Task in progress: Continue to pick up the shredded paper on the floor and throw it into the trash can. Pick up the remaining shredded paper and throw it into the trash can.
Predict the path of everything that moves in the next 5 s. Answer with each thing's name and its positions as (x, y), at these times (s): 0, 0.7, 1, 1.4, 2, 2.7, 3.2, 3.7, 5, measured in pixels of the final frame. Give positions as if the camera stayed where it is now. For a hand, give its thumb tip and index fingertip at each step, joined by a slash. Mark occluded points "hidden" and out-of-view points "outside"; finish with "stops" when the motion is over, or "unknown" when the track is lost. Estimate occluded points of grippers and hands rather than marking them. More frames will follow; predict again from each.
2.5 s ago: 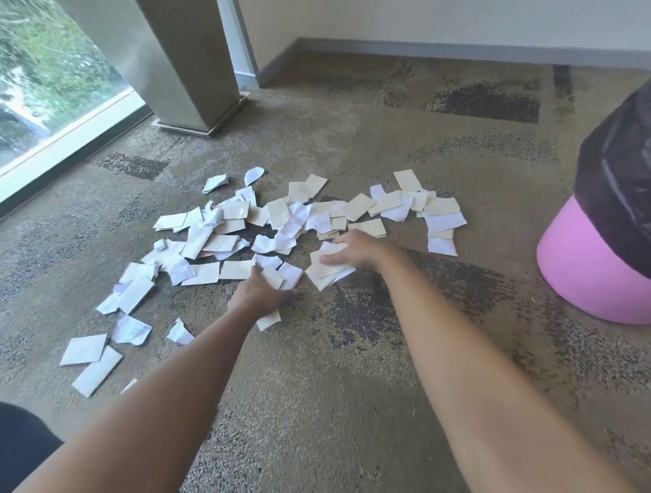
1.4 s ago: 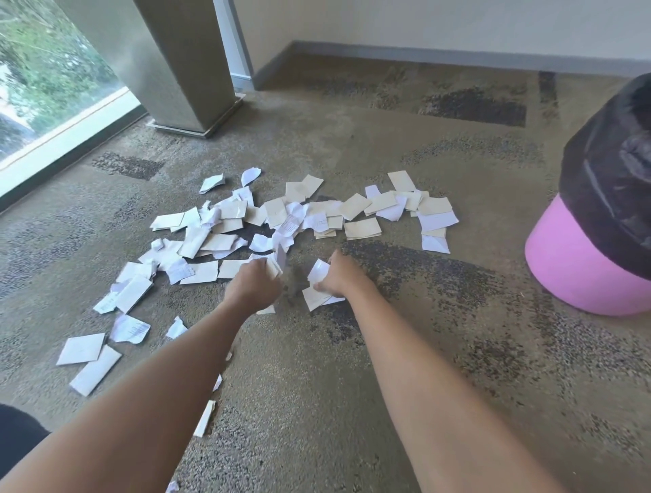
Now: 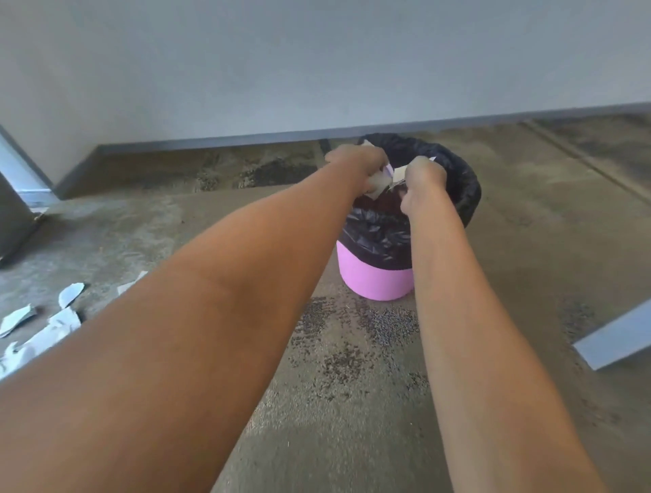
left hand: (388, 163)/(366, 165) (285, 200)/(284, 200) (190, 262)/(190, 264) (72, 404)/(56, 406) outside outside outside outside outside
right hand: (412, 170)/(407, 169) (367, 172)/(361, 158) (261, 215)/(248, 212) (117, 327)/(108, 327) outside outside outside outside outside

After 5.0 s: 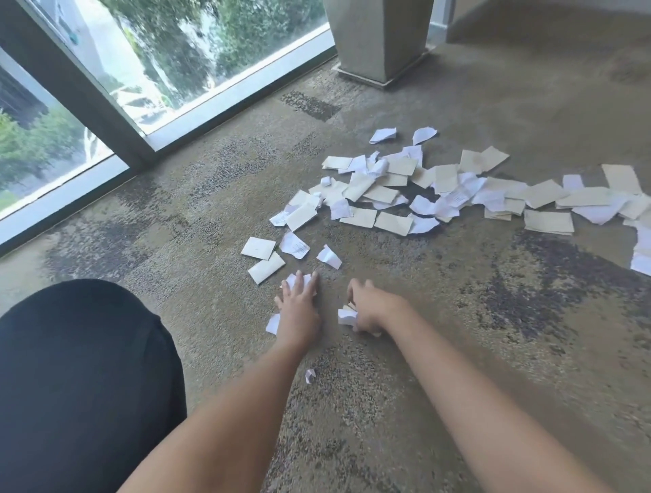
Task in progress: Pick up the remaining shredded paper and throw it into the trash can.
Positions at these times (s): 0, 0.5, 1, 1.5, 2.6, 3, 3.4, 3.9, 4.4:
handful of white and beige paper scraps: (349, 316) (348, 308) (299, 378) (316, 351) (271, 330) (265, 329) (273, 324) (464, 247) outside
small bunch of white paper scraps: (296, 281) (302, 277) (300, 259) (331, 255) (313, 227) (327, 208) (359, 191) (443, 178) outside
left hand: (301, 309)/(315, 271) (294, 280)/(300, 282) (313, 257)/(299, 266) (339, 263)/(328, 243) (312, 233)/(311, 237) (324, 214)/(324, 221) (356, 197)/(353, 207) (445, 184)/(440, 196) outside
right hand: (358, 326)/(355, 294) (358, 316)/(353, 308) (312, 371)/(317, 374) (342, 338)/(328, 322) (283, 341)/(279, 304) (283, 343)/(289, 305) (282, 332)/(289, 318) (454, 247)/(453, 250) outside

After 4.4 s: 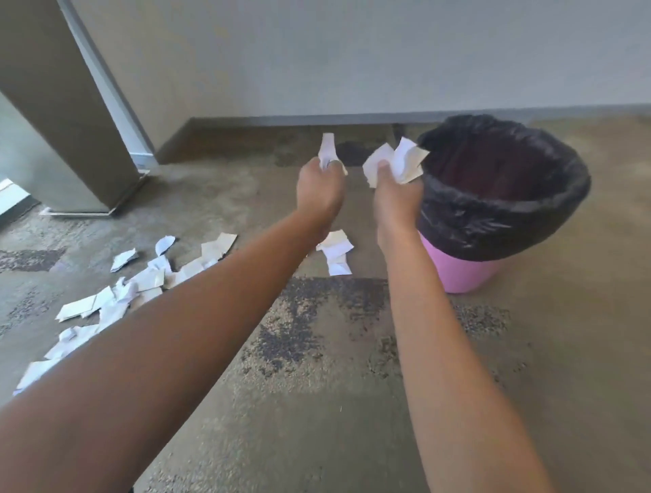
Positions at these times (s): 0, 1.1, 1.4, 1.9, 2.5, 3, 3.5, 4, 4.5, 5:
left hand: (339, 167)/(348, 173) (426, 138)/(429, 141) (355, 161)/(354, 161) (330, 188)/(323, 189) (263, 184)/(260, 186) (215, 200)/(216, 202) (232, 251)/(229, 250) (254, 284)/(237, 246) (249, 279)/(244, 262) (233, 246)/(250, 237)
right hand: (391, 164)/(399, 159) (473, 139)/(490, 139) (465, 204)/(468, 191) (507, 158)/(502, 146) (370, 160)/(363, 145) (329, 192)/(314, 189) (301, 234)/(297, 229) (249, 284)/(246, 243) (260, 272)/(259, 271) (270, 235)/(259, 233)

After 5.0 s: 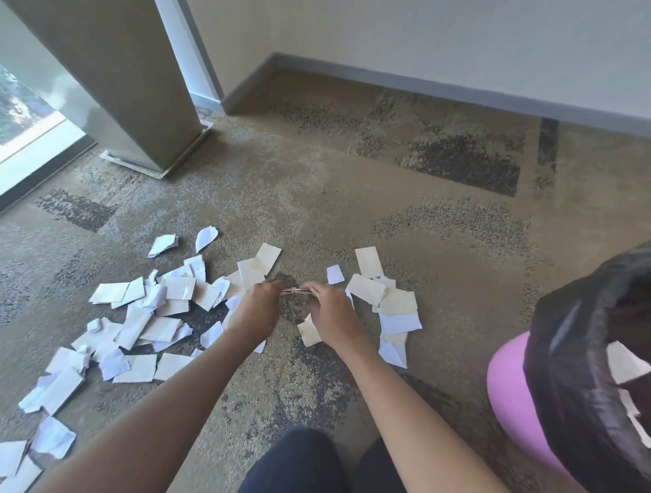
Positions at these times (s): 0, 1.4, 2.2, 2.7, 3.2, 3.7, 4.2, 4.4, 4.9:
stack of beige and white paper scraps: (296, 292) (626, 394) stops
bunch of beige and white paper scraps: (399, 318) (399, 318) (398, 316) (391, 309) (363, 290) (302, 270) (325, 315) (336, 315) (340, 311)
bunch of cream paper scraps: hidden (519, 437) (448, 381) (440, 376) (442, 312) (376, 287) (380, 290) (373, 268) (357, 262)
left hand: (267, 297)/(292, 283) (566, 270)/(589, 257) (412, 370)/(427, 315) (393, 350)/(420, 318) (374, 306)/(406, 292) (301, 273)/(306, 250) (326, 313)/(319, 293) (339, 324)/(326, 301) (344, 330)/(319, 296)
right hand: (315, 295)/(303, 287) outside (458, 371)/(451, 337) (452, 369)/(452, 351) (436, 297)/(439, 297) (366, 280)/(372, 275) (374, 286)/(387, 270) (366, 264)/(377, 258) (354, 267)/(372, 246)

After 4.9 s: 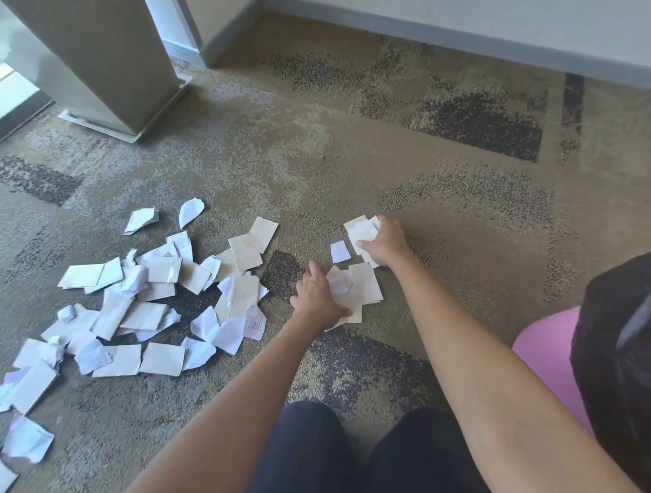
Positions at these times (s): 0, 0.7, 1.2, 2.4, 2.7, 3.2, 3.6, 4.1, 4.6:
bunch of beige and white paper scraps: (344, 292) (306, 291) (275, 261) (313, 279) (461, 262) outside outside outside hidden
bunch of cream paper scraps: (363, 237) (381, 243) (325, 248) (398, 264) (570, 236) outside outside outside hidden
left hand: (351, 313)/(321, 276) (307, 296)/(292, 269) (287, 269)/(277, 254) (330, 285)/(317, 265) (495, 273)/(465, 232) outside outside (334, 287)/(336, 270) (118, 336)/(104, 318)
right hand: (359, 243)/(379, 219) (370, 240)/(369, 245) (329, 260)/(339, 234) (405, 292)/(403, 289) (615, 288)/(625, 262) outside outside (568, 282)/(558, 256) (225, 309)/(243, 289)

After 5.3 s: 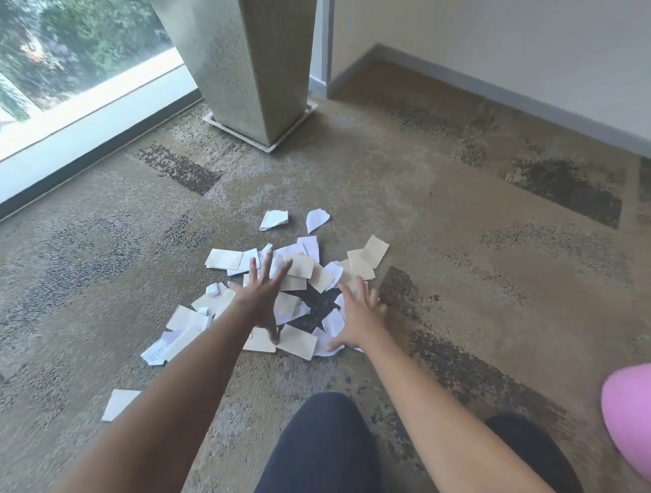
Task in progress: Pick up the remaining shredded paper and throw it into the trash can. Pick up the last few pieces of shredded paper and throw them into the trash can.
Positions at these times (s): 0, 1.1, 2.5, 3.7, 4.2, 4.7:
thick handful of paper scraps: (271, 298) (290, 299) (292, 278) outside outside outside
large handful of beige and white paper scraps: (349, 308) (357, 296) (348, 278) outside outside outside
left hand: (282, 348)/(286, 256) (286, 309)/(288, 288) (292, 272)/(279, 261) outside outside outside
right hand: (327, 347)/(342, 284) (351, 299)/(358, 266) (357, 280)/(360, 268) outside outside outside

